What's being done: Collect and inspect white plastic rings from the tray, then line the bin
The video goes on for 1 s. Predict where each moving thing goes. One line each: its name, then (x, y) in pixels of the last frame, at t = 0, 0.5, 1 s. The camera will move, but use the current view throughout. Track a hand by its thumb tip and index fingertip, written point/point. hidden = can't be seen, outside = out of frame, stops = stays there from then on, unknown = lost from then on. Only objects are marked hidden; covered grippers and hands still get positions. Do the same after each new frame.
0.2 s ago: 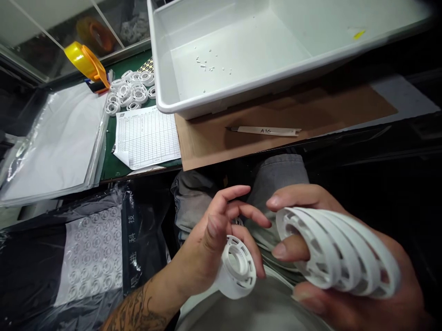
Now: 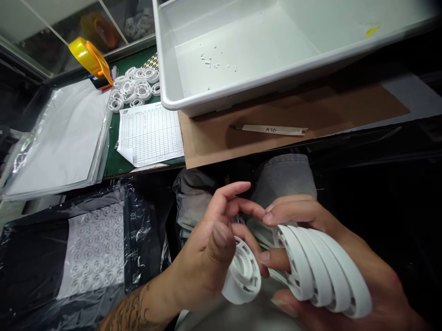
stack of white plastic rings: (322, 270) (304, 275) (351, 229)
small stack of white plastic rings: (242, 271) (245, 273) (234, 263)
left hand: (208, 220)/(251, 188) (207, 222)/(248, 186) (191, 204)/(247, 187)
right hand: (268, 287)/(264, 228) (257, 291)/(251, 256) (318, 271)/(295, 221)

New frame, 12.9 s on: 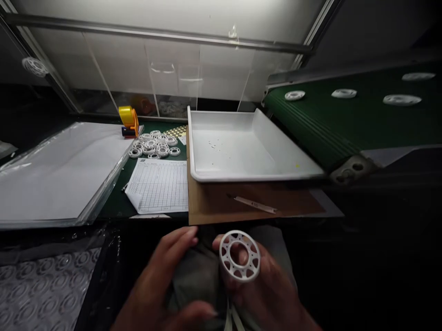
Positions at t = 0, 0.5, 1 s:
white spoked plastic ring: (240, 256) (250, 298) (246, 300)
left hand: (198, 303)/(187, 239) outside/(247, 266) outside/(244, 267)
right hand: (268, 262)/(222, 246) (280, 304)/(240, 314) (271, 301)/(246, 320)

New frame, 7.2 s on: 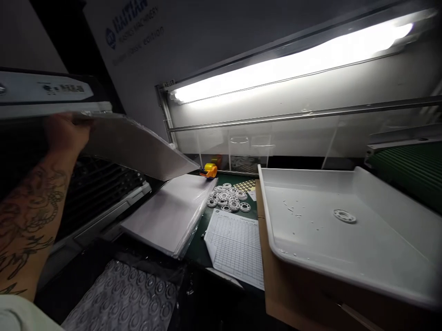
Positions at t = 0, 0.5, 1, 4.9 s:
plastic-wrapped white liner sheet: (135, 145) outside hidden (92, 310)

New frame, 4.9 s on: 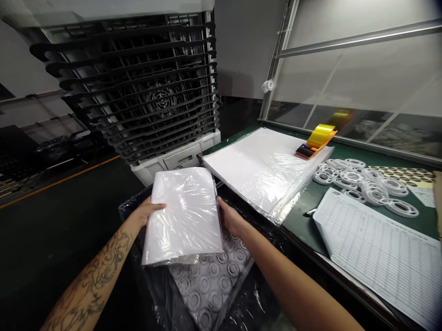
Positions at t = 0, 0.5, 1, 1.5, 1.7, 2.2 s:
plastic-wrapped white liner sheet: (184, 214) (171, 209) (180, 233) (188, 250) (192, 253) (193, 247)
left hand: (168, 206)/(164, 197) (160, 193)/(161, 178) (194, 231)/(192, 208) (193, 225)/(189, 208) (193, 220)/(186, 208) (185, 214)/(179, 206)
right hand: (217, 198)/(209, 207) (198, 215)/(201, 222) unknown

